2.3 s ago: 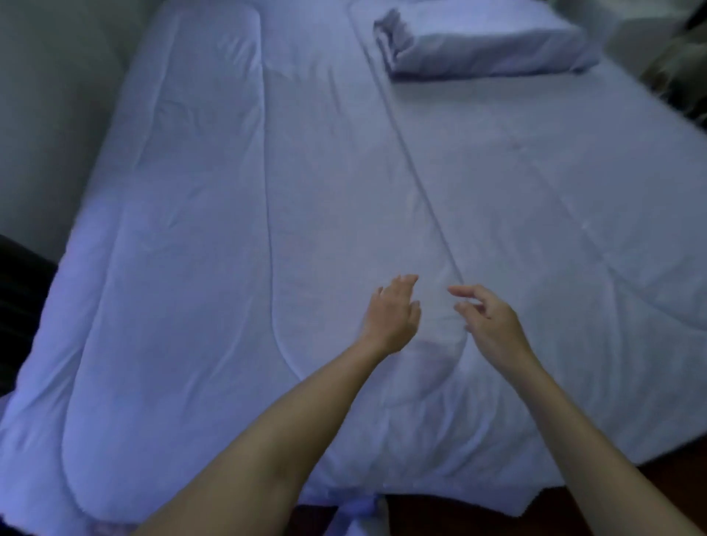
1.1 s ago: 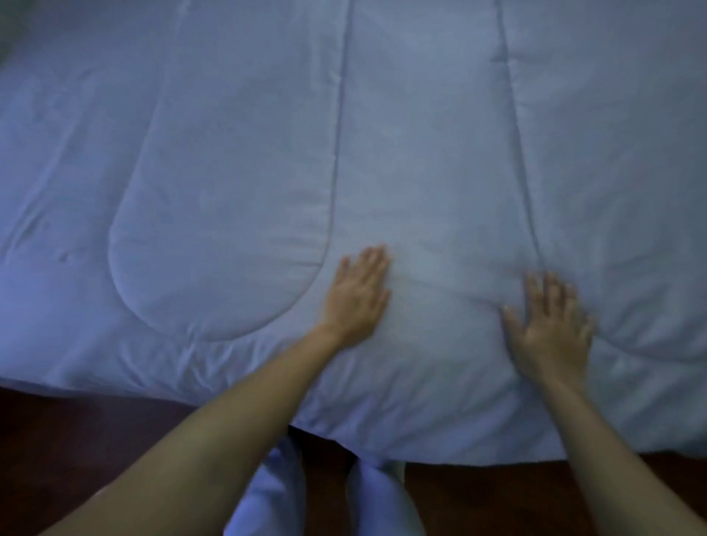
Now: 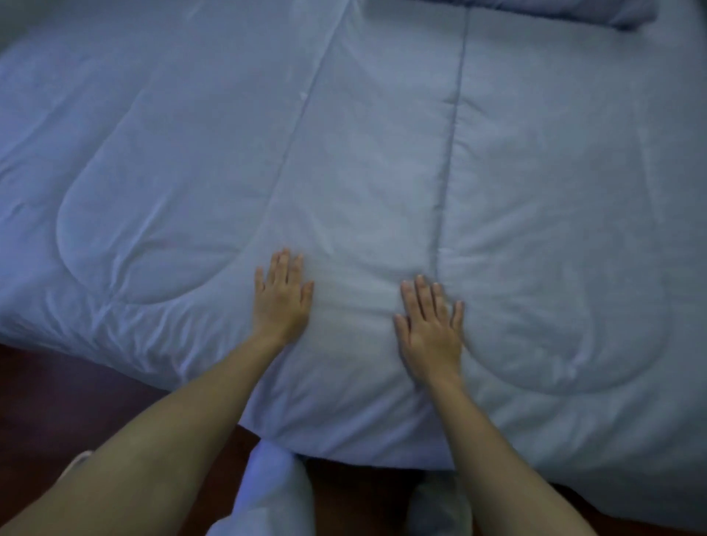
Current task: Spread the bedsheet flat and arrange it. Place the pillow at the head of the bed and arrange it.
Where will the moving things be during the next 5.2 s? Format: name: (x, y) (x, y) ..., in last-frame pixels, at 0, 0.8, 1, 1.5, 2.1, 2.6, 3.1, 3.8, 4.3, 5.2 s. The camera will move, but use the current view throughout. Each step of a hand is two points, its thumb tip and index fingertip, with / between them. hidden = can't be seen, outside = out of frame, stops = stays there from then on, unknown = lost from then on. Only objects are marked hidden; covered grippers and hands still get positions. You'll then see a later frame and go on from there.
left hand: (309, 283)/(297, 264) (493, 327)/(451, 286) (485, 325)/(440, 285) (481, 324)/(440, 285) (533, 350)/(519, 315) (550, 358)/(530, 331) outside unknown
right hand: (399, 319)/(408, 289) outside (543, 291)/(536, 264) outside (593, 390)/(593, 358) outside outside unknown

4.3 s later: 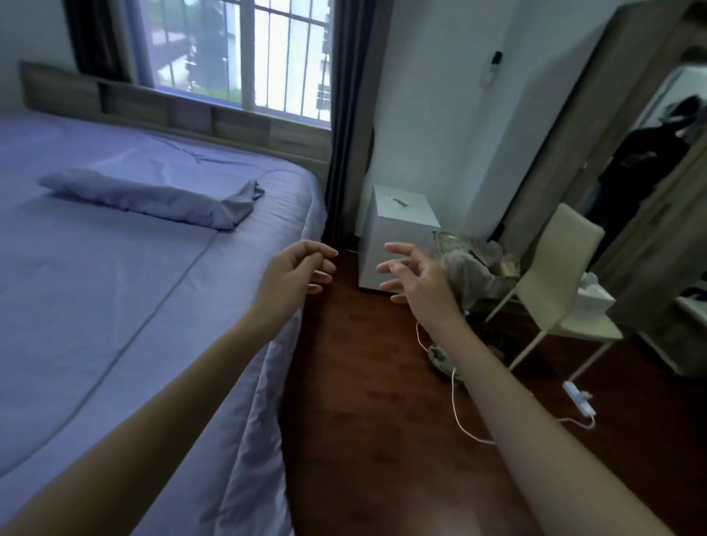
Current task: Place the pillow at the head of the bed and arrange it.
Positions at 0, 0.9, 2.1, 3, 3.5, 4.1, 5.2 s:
lavender pillow: (155, 199) (155, 199) (155, 199) (155, 199) (155, 199) (155, 199) (170, 212)
left hand: (317, 253)/(335, 254) (281, 226)/(284, 219) (120, 378)/(101, 430) (254, 244)/(237, 246) (260, 239)/(250, 239) (282, 196)/(271, 195) (209, 200)/(204, 216)
right hand: (393, 258)/(384, 243) (307, 200)/(301, 197) (212, 297)/(195, 297) (277, 205)/(276, 204) (266, 222)/(253, 222) (301, 179)/(297, 176) (235, 175)/(231, 183)

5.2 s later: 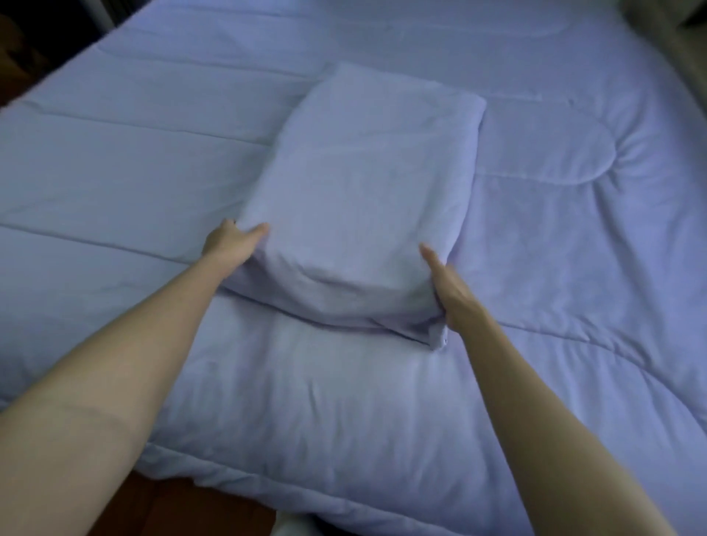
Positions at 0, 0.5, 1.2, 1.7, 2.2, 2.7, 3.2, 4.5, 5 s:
lavender pillow: (359, 199) (345, 242) (327, 298) (338, 305) (335, 299) (356, 295) (345, 290) (336, 308) (353, 300)
left hand: (262, 223)/(236, 231) (231, 278)/(216, 295) (253, 298)/(268, 273) (299, 354)/(324, 316) (332, 187)/(335, 163) (349, 198)/(362, 176) (312, 141)/(299, 129) (246, 265)/(265, 285) (271, 257)/(294, 276)
right hand: (414, 251)/(423, 256) (407, 333)/(419, 320) (259, 405)/(258, 363) (414, 247)/(411, 223) (288, 331)/(272, 302) (438, 162)/(448, 152) (323, 269)/(318, 241) (442, 303)/(439, 294) (452, 308)/(458, 277)

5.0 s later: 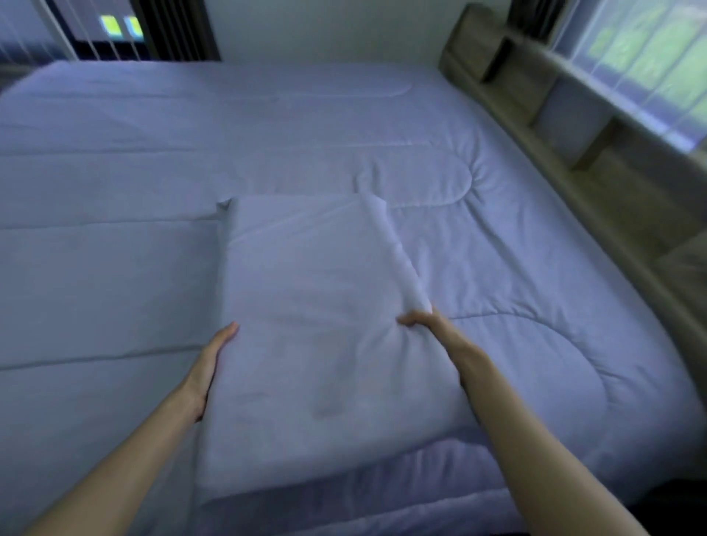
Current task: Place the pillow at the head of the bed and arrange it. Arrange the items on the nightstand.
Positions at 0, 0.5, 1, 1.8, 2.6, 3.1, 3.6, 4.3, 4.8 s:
lavender pillow: (326, 337) (564, 239) (671, 235) (647, 284) stops
left hand: (248, 322)/(271, 332) (495, 251)/(532, 254) (610, 269)/(610, 277) (437, 348)/(413, 327) (403, 428)/(382, 383) (567, 440)/(557, 430) outside outside outside
right hand: (407, 318)/(401, 294) (689, 166)/(671, 124) outside (525, 340)/(525, 318) (477, 425)/(482, 391) (694, 506)/(675, 483) outside outside outside

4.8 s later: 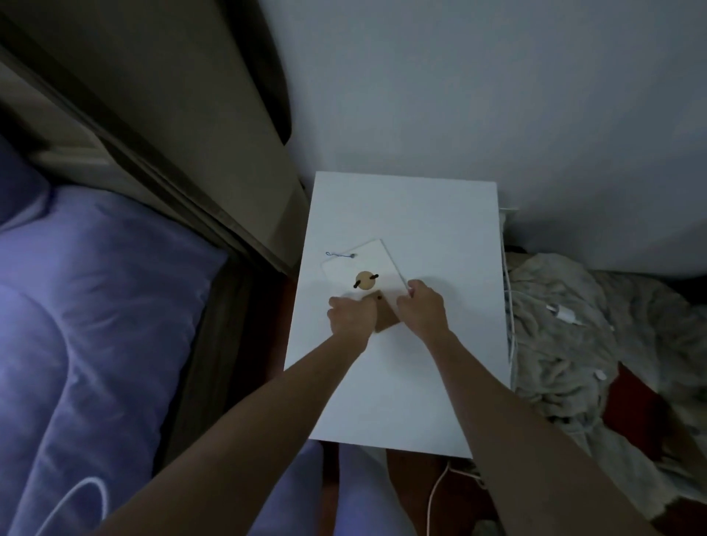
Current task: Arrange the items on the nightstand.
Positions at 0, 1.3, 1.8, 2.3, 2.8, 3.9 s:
small white picture frame with cartoon girl: (369, 285) hidden hidden hidden outside (373, 217)

